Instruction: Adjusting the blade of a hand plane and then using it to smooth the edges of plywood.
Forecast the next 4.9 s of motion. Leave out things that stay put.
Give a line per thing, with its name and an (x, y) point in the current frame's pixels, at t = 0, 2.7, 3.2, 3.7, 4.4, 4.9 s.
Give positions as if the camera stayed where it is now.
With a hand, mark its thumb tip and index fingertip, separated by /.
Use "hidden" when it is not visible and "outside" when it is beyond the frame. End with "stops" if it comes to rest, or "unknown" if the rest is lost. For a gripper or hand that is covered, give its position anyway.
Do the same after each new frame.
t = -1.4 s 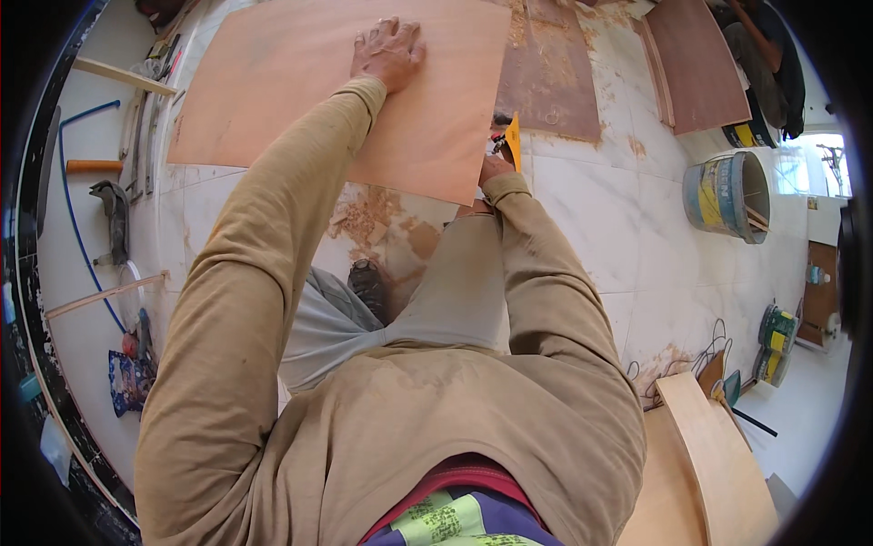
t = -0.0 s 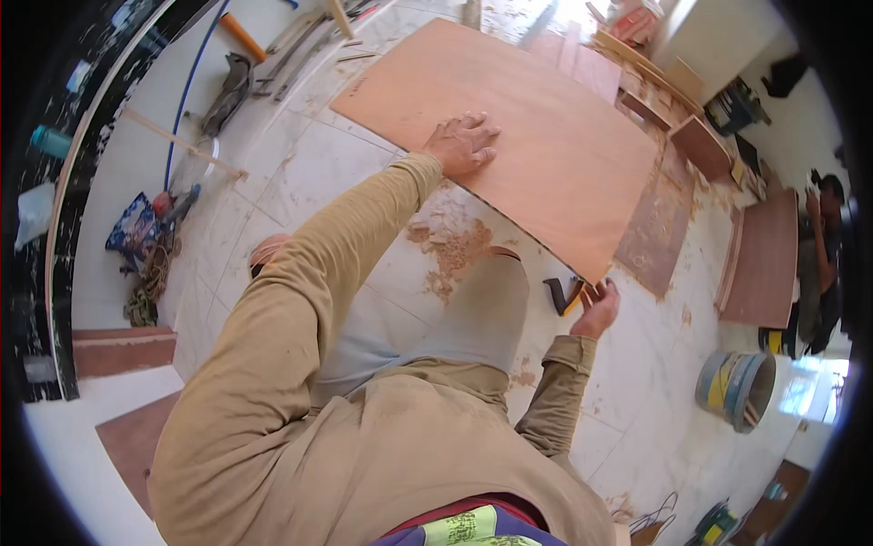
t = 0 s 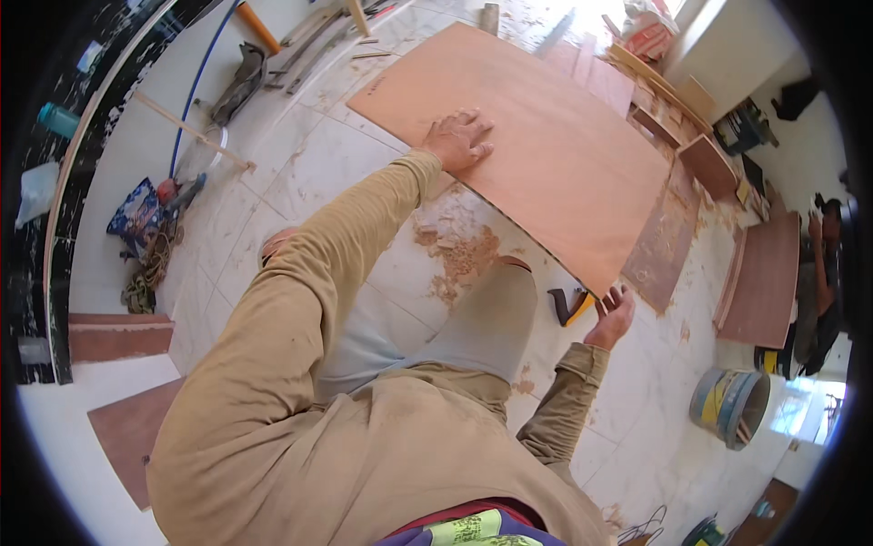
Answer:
large plywood panel: (525, 147) (279, 56) (289, 11) outside stops
left hand: (492, 155)/(495, 126) (247, 71)/(247, 73) outside outside (273, 6)/(268, 4) (270, 7)/(265, 5)

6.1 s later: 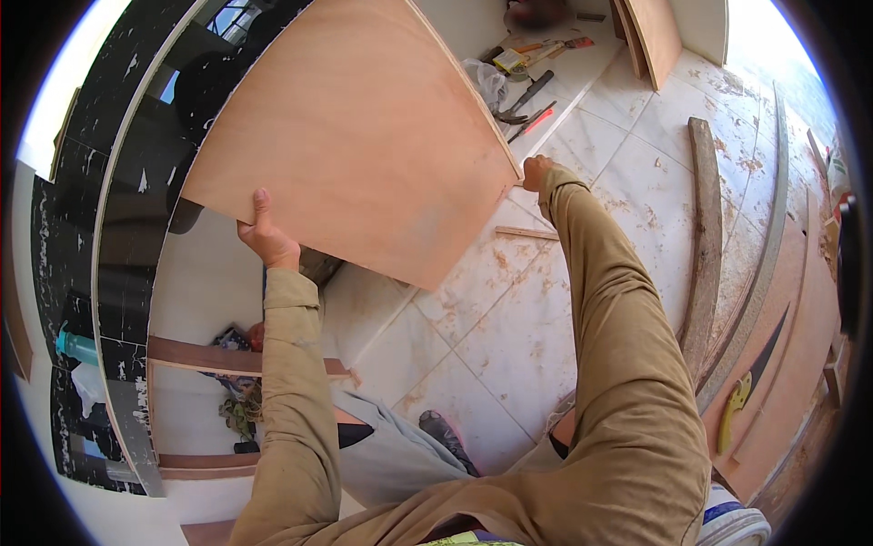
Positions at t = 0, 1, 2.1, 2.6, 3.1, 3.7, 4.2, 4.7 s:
large plywood panel: (355, 147) (350, 161) (347, 134) (365, 156) (344, 187) (356, 127) (353, 130) (352, 140)
left hand: (263, 185)/(257, 175) (242, 189)/(239, 178) (253, 187)/(245, 174) (248, 180)/(242, 167) (237, 185)/(229, 173) (251, 180)/(246, 167) stops
right hand: (531, 178)/(530, 169) (533, 192)/(534, 194) (451, 78)/(451, 81) (457, 82)/(467, 86) (452, 76)/(454, 77) (457, 81)/(459, 82) stops

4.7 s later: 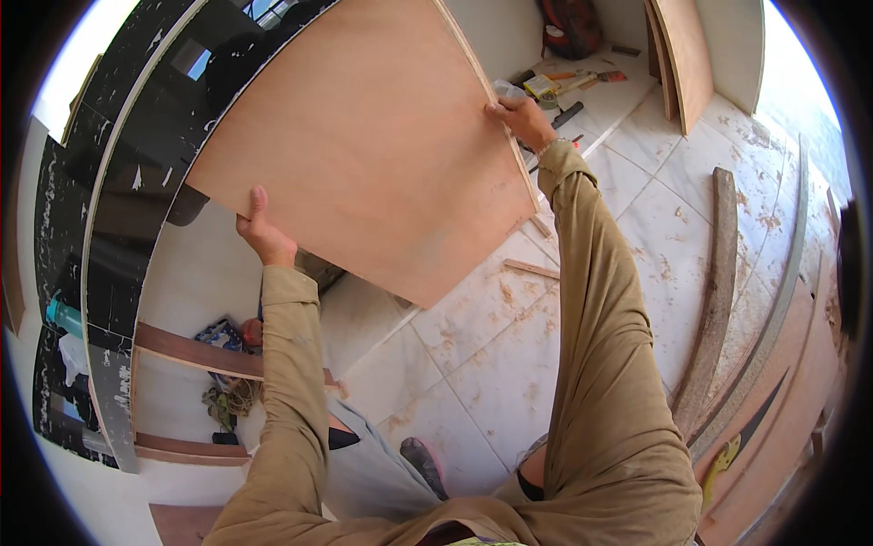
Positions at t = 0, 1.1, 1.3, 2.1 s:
large plywood panel: (368, 153) (389, 179) (366, 162) (368, 147)
left hand: (255, 187)/(252, 174) (273, 174)/(259, 165) (268, 177)/(254, 168) (262, 179)/(251, 167)
right hand: (485, 105)/(486, 105) (514, 110)/(517, 104) (512, 107)/(512, 107) (504, 114)/(507, 113)

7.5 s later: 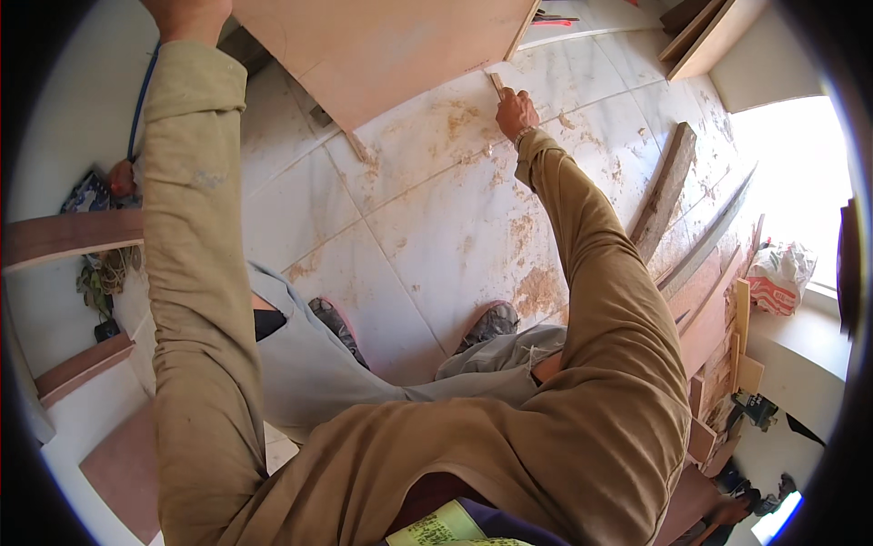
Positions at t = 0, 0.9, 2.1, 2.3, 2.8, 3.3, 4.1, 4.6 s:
large plywood panel: (375, 38) (348, 16) (348, 10) (349, 11) (345, 7) outside outside outside
short wooden strip: (498, 85) (509, 79) (506, 74) (508, 72) (514, 72) (510, 68) (499, 61) (532, 67)
right hand: (504, 102)/(505, 92) (522, 94)/(519, 90) (514, 98)/(510, 93) (516, 95)/(513, 93) (520, 97)/(517, 87) (515, 89)/(511, 80) (508, 74)/(506, 70) outside

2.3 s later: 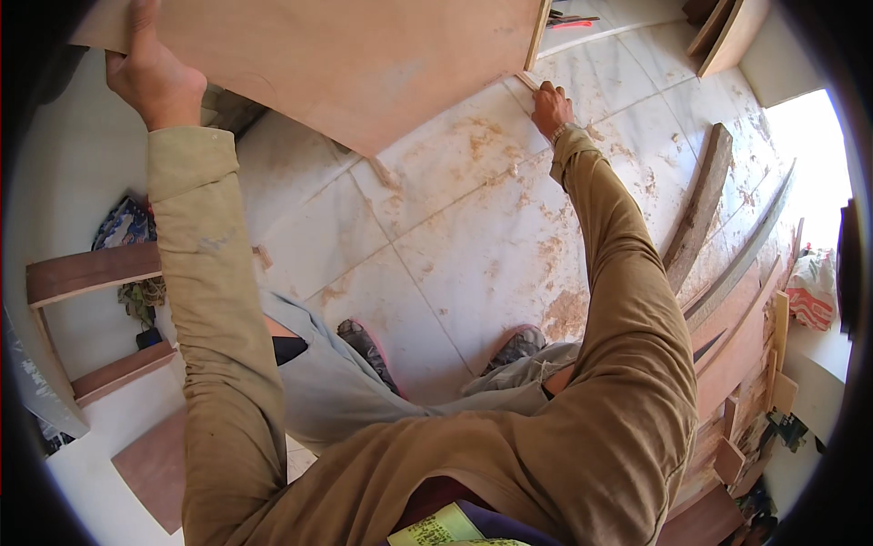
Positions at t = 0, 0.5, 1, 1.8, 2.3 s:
large plywood panel: (334, 52) (331, 48) (322, 29) outside outside
short wooden strip: (529, 83) (537, 83) (531, 78) (520, 72) (548, 80)
left hand: outside outside outside (243, 41)/(227, 31) (260, 66)/(240, 53)
right hand: (541, 106)/(538, 104) (546, 108)/(541, 98) (540, 100)/(535, 90) (532, 84)/(529, 79) outside

